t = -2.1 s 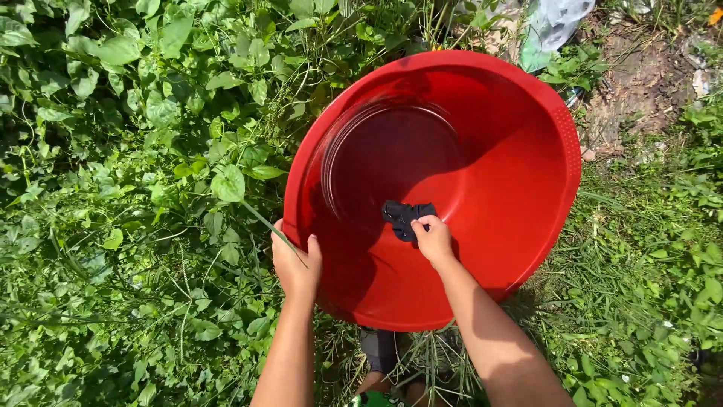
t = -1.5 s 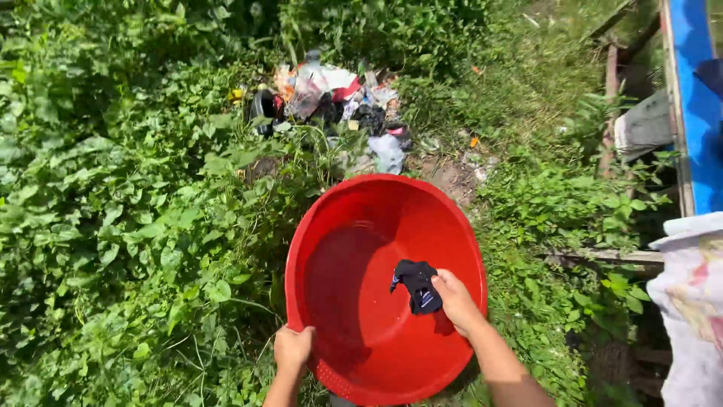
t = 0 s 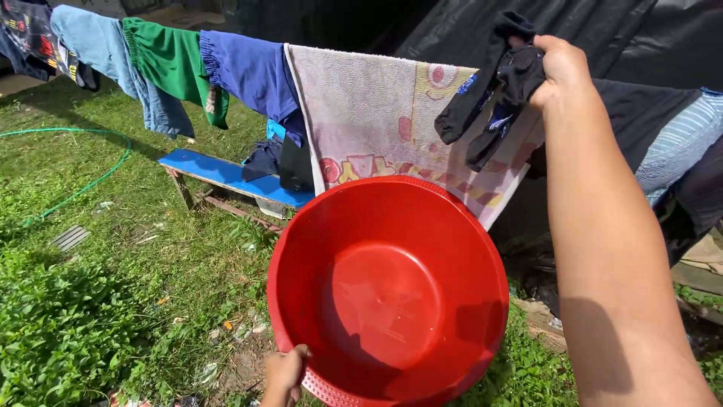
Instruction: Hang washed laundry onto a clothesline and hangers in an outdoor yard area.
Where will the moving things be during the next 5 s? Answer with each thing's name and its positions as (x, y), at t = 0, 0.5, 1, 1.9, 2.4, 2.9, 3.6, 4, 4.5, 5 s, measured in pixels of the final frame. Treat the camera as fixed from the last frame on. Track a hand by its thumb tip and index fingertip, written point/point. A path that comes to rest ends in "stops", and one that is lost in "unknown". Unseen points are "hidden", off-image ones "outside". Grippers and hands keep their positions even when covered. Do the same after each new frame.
red plastic basin: (387, 294) (393, 295) (366, 290) (305, 298) (253, 359) (219, 348) (164, 263) (127, 253) (62, 227) (41, 206)
black sock: (472, 93) (462, 100) (388, 65) (394, 81) hidden hidden hidden hidden hidden hidden
black sock: (507, 107) (499, 118) (456, 123) (456, 123) hidden hidden hidden hidden hidden hidden
left hand: (305, 350)/(304, 359) (311, 360)/(308, 366) (290, 372)/(286, 383) outside outside outside (102, 352)/(66, 359) (57, 330)/(23, 334) outside outside
right hand: (532, 33)/(519, 33) (516, 30)/(513, 38) outside (332, 151)/(337, 147) (317, 265)/(318, 264) (284, 261)/(284, 262) (226, 204)/(225, 201) (189, 198)/(188, 196) (134, 178)/(135, 177) (104, 164)/(103, 164)

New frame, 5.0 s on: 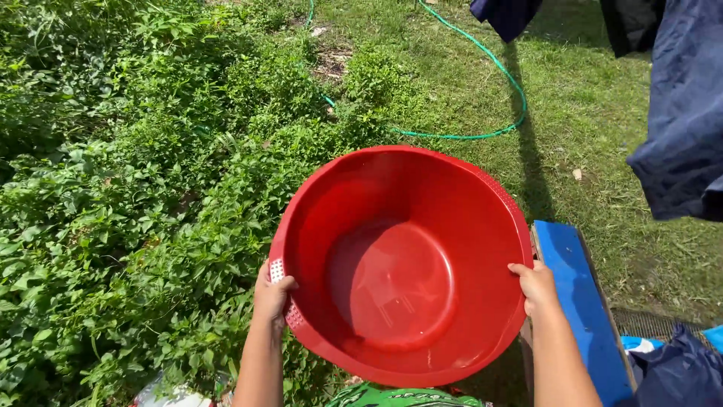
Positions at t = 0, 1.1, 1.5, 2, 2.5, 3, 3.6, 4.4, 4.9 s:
red plastic basin: (400, 266) (405, 113) (406, 93) (417, 53) (422, 52) (455, 57) (532, 14) outside outside
left hand: (295, 282)/(285, 254) (336, 115)/(328, 104) (345, 94)/(337, 84) (367, 54)/(358, 48) (380, 50)/(373, 45) (413, 55)/(407, 50) (488, 9)/(483, 5) outside outside
right hand: (511, 266)/(511, 259) (479, 123)/(481, 123) (470, 100)/(470, 101) (472, 57)/(473, 58) (469, 62)/(471, 64) (497, 68)/(499, 70) (580, 26)/(580, 29) outside outside

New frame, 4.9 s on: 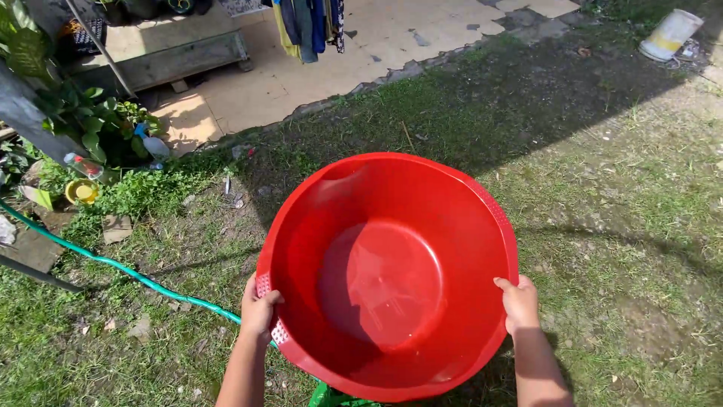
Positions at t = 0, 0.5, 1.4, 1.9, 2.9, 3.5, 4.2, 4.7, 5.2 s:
red plastic basin: (386, 277) (410, 135) (448, 12) outside outside outside outside outside outside
left hand: (281, 295)/(269, 267) (327, 159)/(319, 142) (390, 40)/(381, 31) (398, 3)/outside outside outside outside outside (235, 5)/(229, 12)
right hand: (497, 277)/(498, 272) (491, 158)/(492, 154) (502, 41)/(503, 40) outside outside outside outside outside outside

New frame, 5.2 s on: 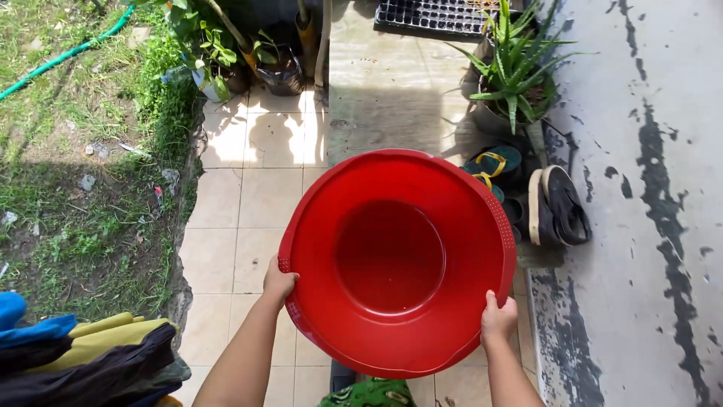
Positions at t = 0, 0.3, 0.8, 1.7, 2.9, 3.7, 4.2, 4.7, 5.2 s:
red plastic basin: (396, 262) (390, 236) (387, 243) (400, 336) stops
left hand: (296, 276)/(285, 252) (295, 254)/(285, 234) (308, 276)/(270, 259) outside/(219, 382) outside unknown
right hand: (491, 290)/(492, 291) (477, 261)/(479, 265) (464, 272)/(499, 271) (378, 334)/(385, 313) outside unknown

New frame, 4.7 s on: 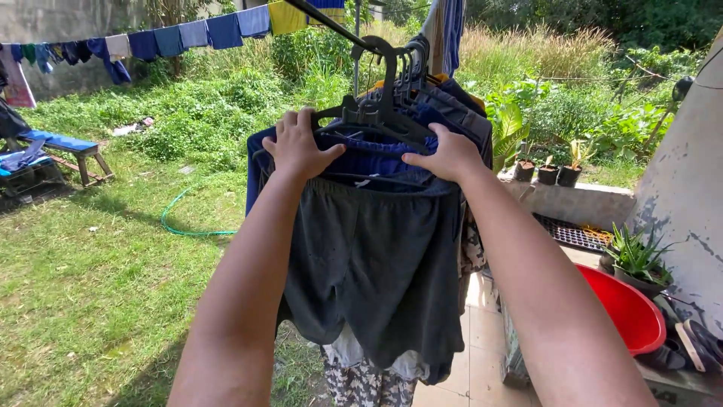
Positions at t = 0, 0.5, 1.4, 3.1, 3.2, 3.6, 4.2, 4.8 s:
bunch of hangers with grey and blue clothes: (373, 237) (365, 250) (354, 283) (351, 276) (352, 307) (338, 393) outside (183, 362)
floral garment on a hanger: (371, 382) (343, 376) (479, 339) outside outside outside outside outside
left hand: (343, 151)/(311, 109) (328, 166)/(300, 122) (358, 157)/(348, 159) unknown
right hand: (404, 164)/(435, 123) (420, 187)/(418, 171) (415, 204)/(416, 184) (405, 187)/(418, 179) (404, 219)/(417, 208) (380, 329)/(390, 310) outside/(318, 376) (202, 315)/(199, 306)

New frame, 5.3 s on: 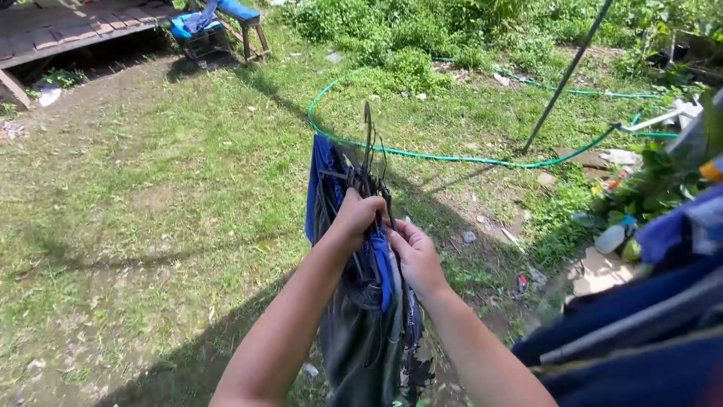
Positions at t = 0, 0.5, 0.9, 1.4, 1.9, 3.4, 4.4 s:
bunch of hangers with grey and blue clothes: (356, 283) (325, 177) (302, 119) (301, 73) (311, 31) outside outside
floral garment on a hanger: (413, 333) (361, 202) (328, 121) (346, 88) (360, 42) outside hidden
left hand: (384, 206)/(373, 197) (341, 132)/(337, 126) (317, 78)/(320, 78) (310, 39)/(312, 39) (312, 0)/outside outside outside
right hand: (390, 234)/(384, 223) (347, 145)/(341, 138) (332, 88)/(331, 83) (365, 51)/(364, 47) outside outside unknown

